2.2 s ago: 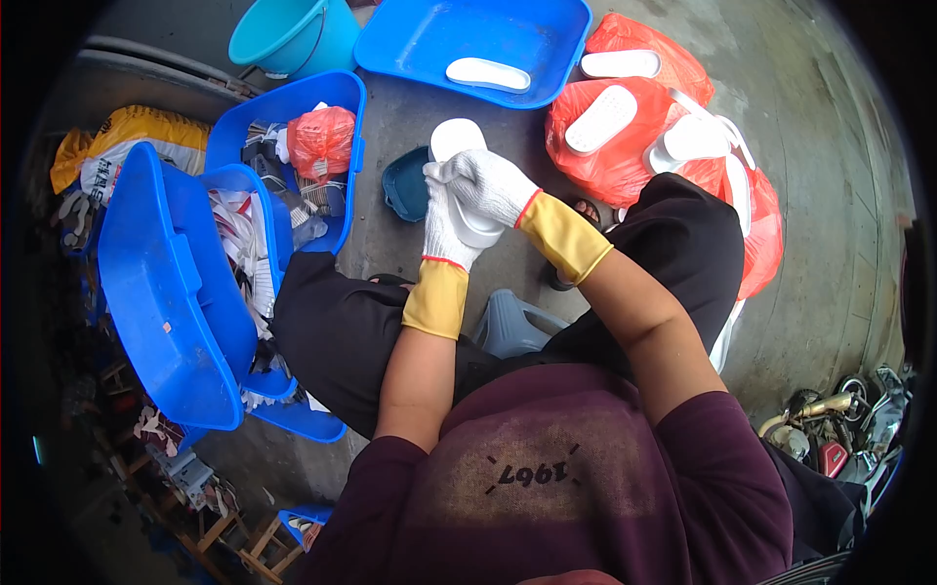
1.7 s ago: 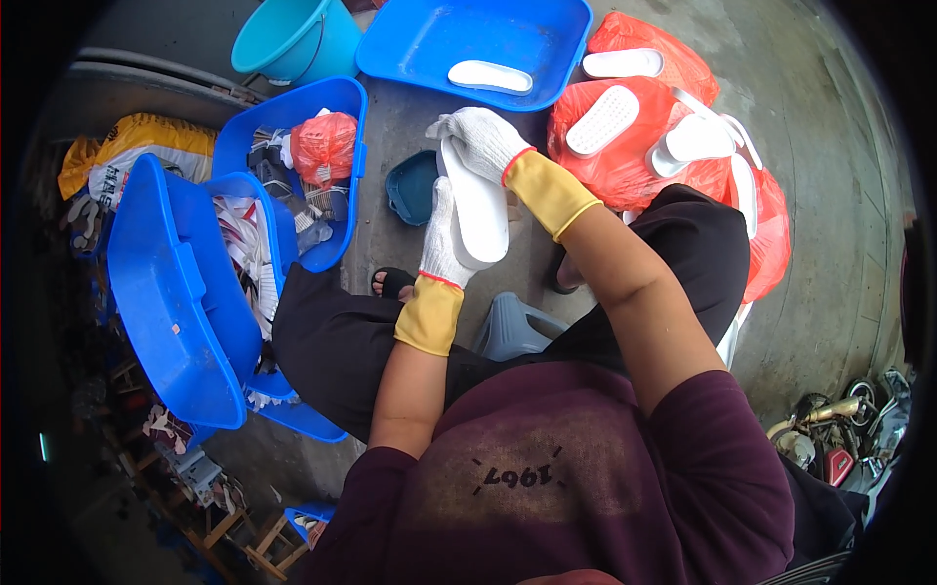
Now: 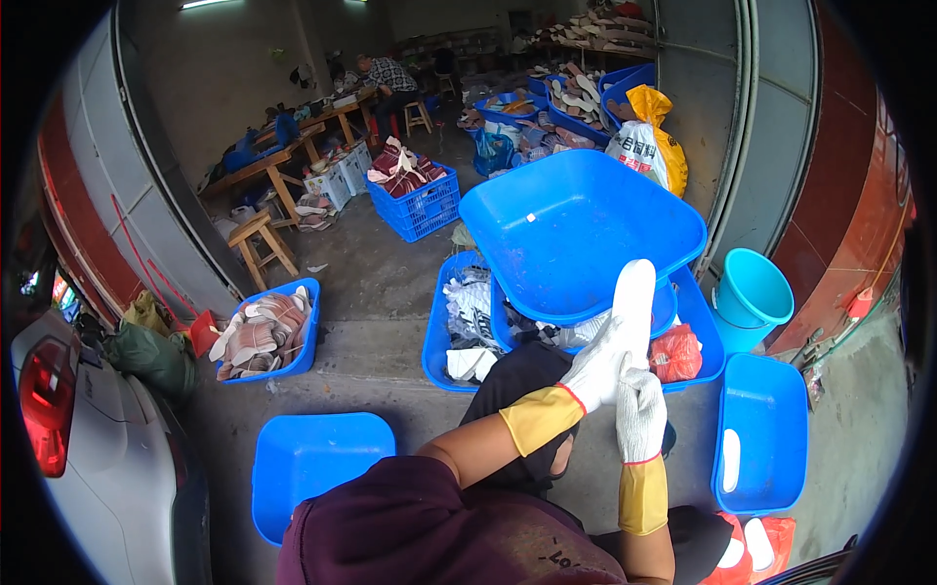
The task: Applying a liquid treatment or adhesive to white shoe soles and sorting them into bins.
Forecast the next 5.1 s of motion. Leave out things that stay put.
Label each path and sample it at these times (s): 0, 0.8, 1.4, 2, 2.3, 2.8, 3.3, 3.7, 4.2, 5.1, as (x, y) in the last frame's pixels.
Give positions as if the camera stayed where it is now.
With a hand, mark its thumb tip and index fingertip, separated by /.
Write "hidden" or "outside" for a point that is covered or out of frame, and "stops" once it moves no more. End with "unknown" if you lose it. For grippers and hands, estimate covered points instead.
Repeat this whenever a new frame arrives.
white shoe sole: (631, 319) (659, 395) (644, 371) (656, 346) (615, 288) (597, 272) (398, 105) (384, 113) (625, 304) (648, 481)
left hand: (626, 341)/(634, 328) (652, 406)/(667, 409) (647, 368)/(659, 354) (647, 383)/(646, 336) (617, 305)/(608, 278) (603, 263)/(616, 256) (436, 114)/(391, 91) (422, 116)/(373, 102) (622, 289)/(657, 314) (696, 455)/(699, 474)
right hand: (625, 373)/(623, 378) (705, 350)/(701, 349) (665, 359)/(666, 354) (694, 292)/(690, 291) (659, 291)/(654, 285) (609, 224)/(604, 200) (701, 367)/(701, 346) (696, 373)/(698, 354) (640, 354)/(634, 338) (717, 446)/(715, 436)

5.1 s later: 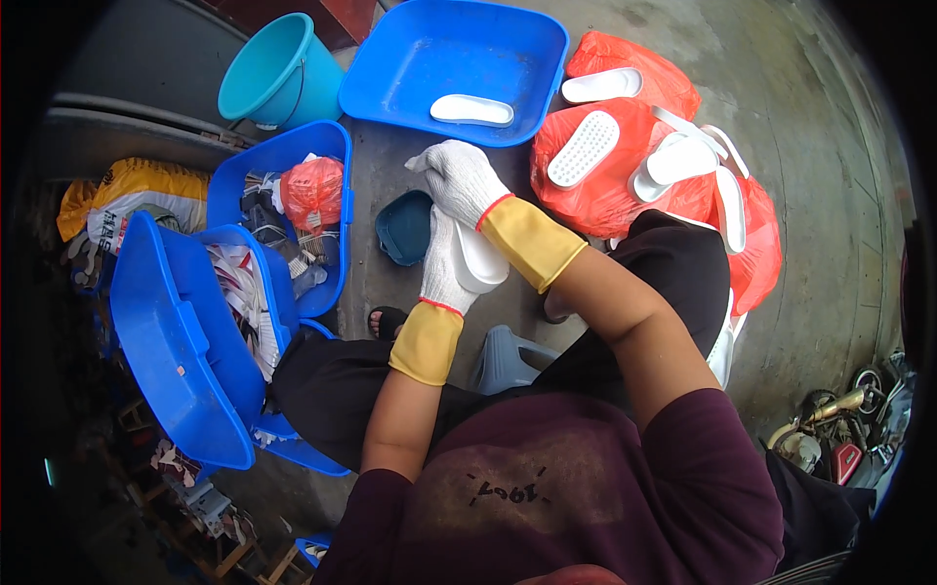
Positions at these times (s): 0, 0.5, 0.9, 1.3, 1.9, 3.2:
white shoe sole: (471, 234) (439, 108) (428, 98) stops
white shoe sole: (583, 149) (583, 149) (592, 149) (483, 199) (393, 273) (434, 224)
left hand: (437, 205)/(470, 193) (468, 118)/(453, 128) (594, 185)/(569, 144) (479, 202)/(484, 201) (383, 278)/(406, 271) (394, 239)/(431, 216)
right hand: (432, 171)/(417, 172) (556, 91)/(548, 87) (553, 62)/(543, 54) (517, 99)/(507, 97) (428, 244)/(423, 243) (418, 267)/(417, 269)

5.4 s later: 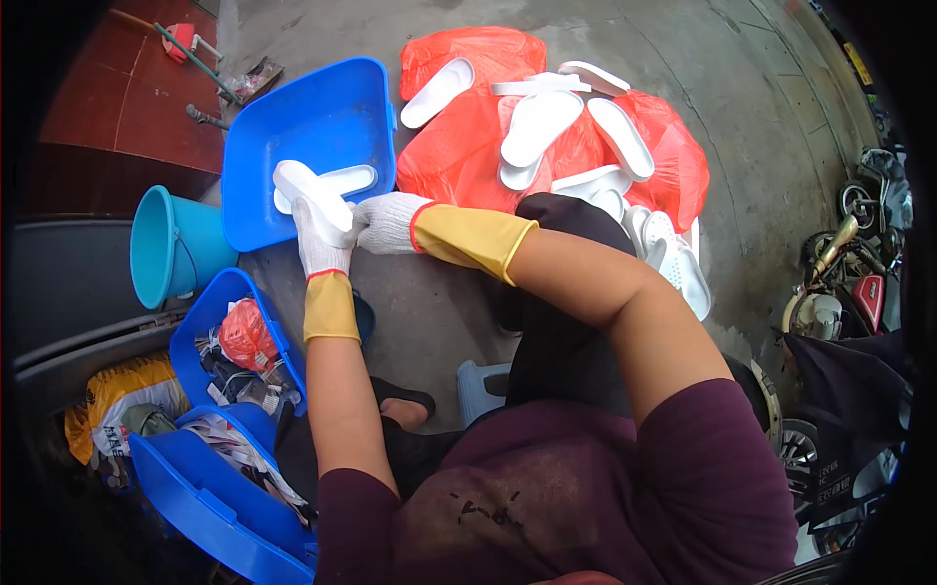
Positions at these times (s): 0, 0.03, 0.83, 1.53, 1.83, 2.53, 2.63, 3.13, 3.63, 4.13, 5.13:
white shoe sole: (315, 200) (295, 201) (331, 124) stops
white shoe sole: (540, 126) (540, 126) (551, 124) (332, 244) (317, 357) (346, 354) (343, 359) (318, 360) (336, 356) (340, 350) (315, 253)
left hand: (291, 207)/(313, 192) (284, 198)/(306, 189) (535, 170)/(524, 156) (265, 259)/(311, 192) (268, 368)/(287, 312) (289, 378)/(294, 335) (288, 375)/(298, 331) (271, 393)/(296, 335) (284, 384)/(295, 339) (280, 385)/(307, 327) (252, 261)/(288, 225)
right hand: (363, 226)/(362, 225) (370, 209)/(367, 208) (552, 131)/(549, 139) (371, 228)/(366, 214) (301, 362)/(285, 359) (296, 365)/(287, 367) (277, 346)/(260, 347) (381, 393)/(372, 388) (295, 381)/(294, 375) (336, 345)/(329, 344) (408, 292)/(397, 292)

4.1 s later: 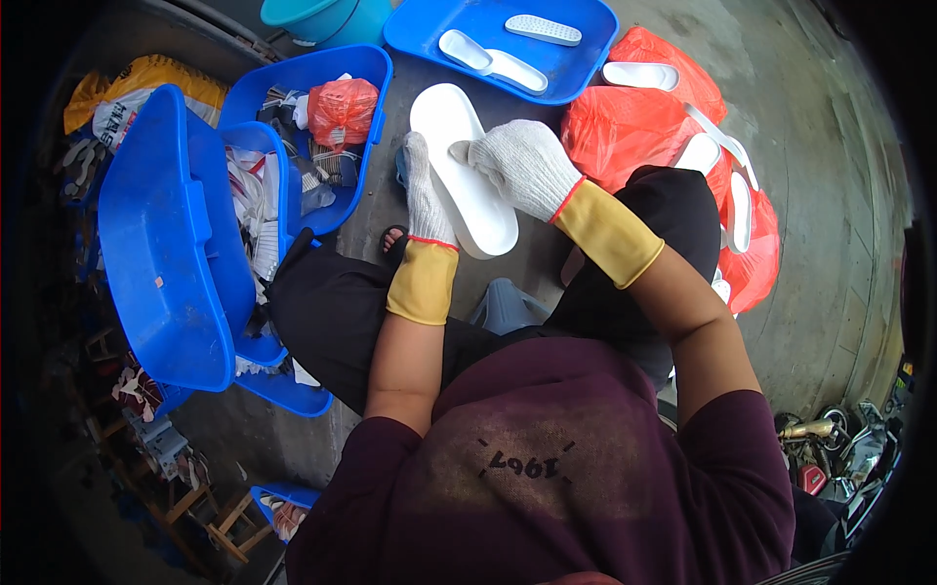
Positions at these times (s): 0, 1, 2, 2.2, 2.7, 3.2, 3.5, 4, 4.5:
white shoe sole: (463, 171) (483, 94) (522, 77) stops
white shoe sole: (697, 156) (697, 156) (717, 152) (637, 75) (385, 166) (403, 179) (401, 172) (400, 156) (440, 168)
left hand: (407, 141)/(466, 125) (467, 40)/(502, 51) (684, 139)/(677, 142) (634, 47)/(660, 68) (389, 146)/(381, 147) (388, 161)/(396, 166) (374, 146)/(406, 143) (348, 151)/(410, 130) (387, 143)/(420, 133)
right hand: (485, 157)/(473, 153) (584, 171)/(570, 165) (712, 174)/(699, 178) (673, 114)/(655, 128) (445, 173)/(445, 173) (442, 167)/(433, 167) (406, 152)/(409, 164) (400, 168)/(409, 180) (404, 112)/(403, 109)

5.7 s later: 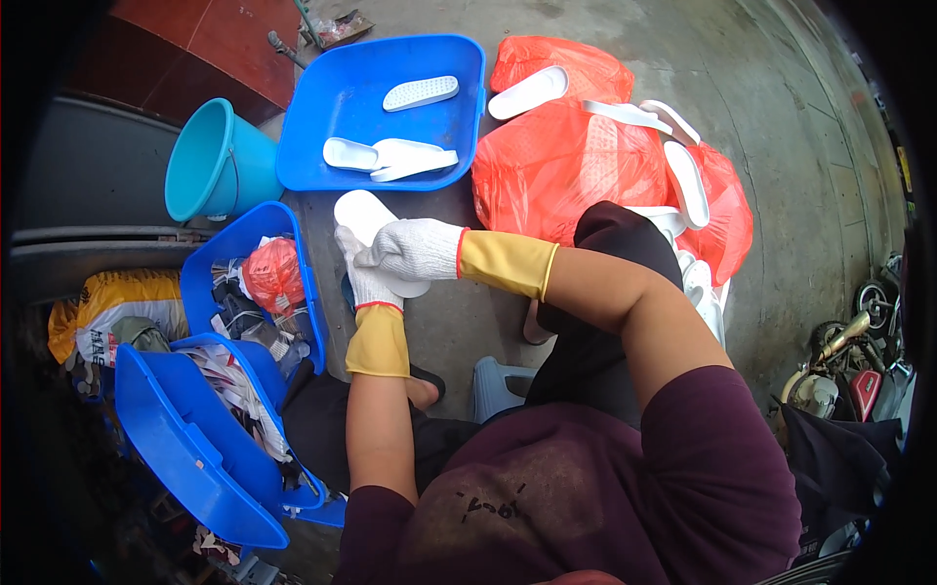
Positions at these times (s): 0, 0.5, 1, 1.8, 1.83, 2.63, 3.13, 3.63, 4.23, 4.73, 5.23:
white shoe sole: (381, 243) (381, 152) (387, 129) stops
white shoe sole: (529, 92) (528, 94) (525, 85) (360, 316) (359, 318) (390, 311) (359, 314) (356, 313) (403, 313) (376, 308) (412, 305)
left hand: (336, 232)/(367, 211) (360, 156)/(364, 154) (430, 183)/(442, 180) (319, 337)/(356, 293) (319, 336)/(356, 293) (342, 331)/(371, 293) (316, 344)/(357, 291) (317, 335)/(342, 293) (347, 330)/(404, 291) (328, 334)/(375, 289) (359, 314)/(392, 284)
right hand: (365, 262)/(386, 269) (522, 102)/(501, 86) (514, 87)/(519, 80) (366, 355)/(371, 353) (360, 352)/(364, 349) (327, 271)/(341, 268) (387, 377)/(399, 376) (322, 345)/(328, 337) (362, 256)/(381, 246) (391, 385)/(383, 375) (342, 270)/(342, 260)

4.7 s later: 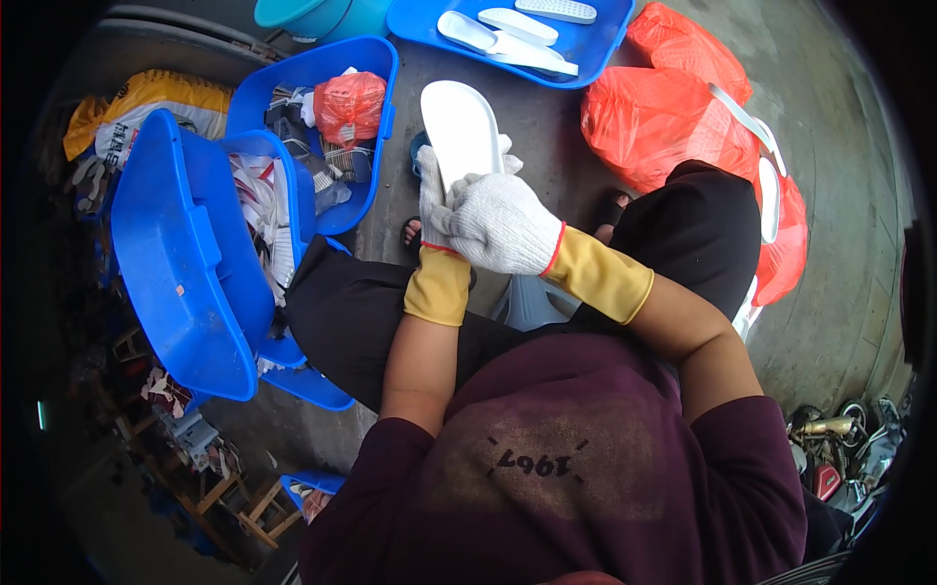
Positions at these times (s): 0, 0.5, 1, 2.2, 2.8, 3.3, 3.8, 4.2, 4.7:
white shoe sole: (464, 161) (497, 176) (483, 156) (529, 169) (533, 100) (548, 40) stops
white shoe sole: (769, 199) (769, 199) (769, 199) (769, 199) (769, 199) (765, 163) (677, 116) (464, 210) (438, 211)
left hand: (417, 155)/(482, 136) (458, 151)/(498, 140) (448, 137)/(510, 134) (492, 141)/(557, 140) (544, 51)/(571, 71) (539, 53)/(532, 63) (667, 101)/(639, 80) (449, 191)/(477, 203) (415, 198)/(440, 200)
right hand: (463, 234)/(455, 222) (461, 100)/(460, 95) (483, 201)/(492, 208) (559, 117)/(562, 118) (604, 38)/(586, 27) (765, 144)/(765, 140) (711, 89)/(682, 76) (488, 127)/(472, 128) (462, 165)/(449, 166)

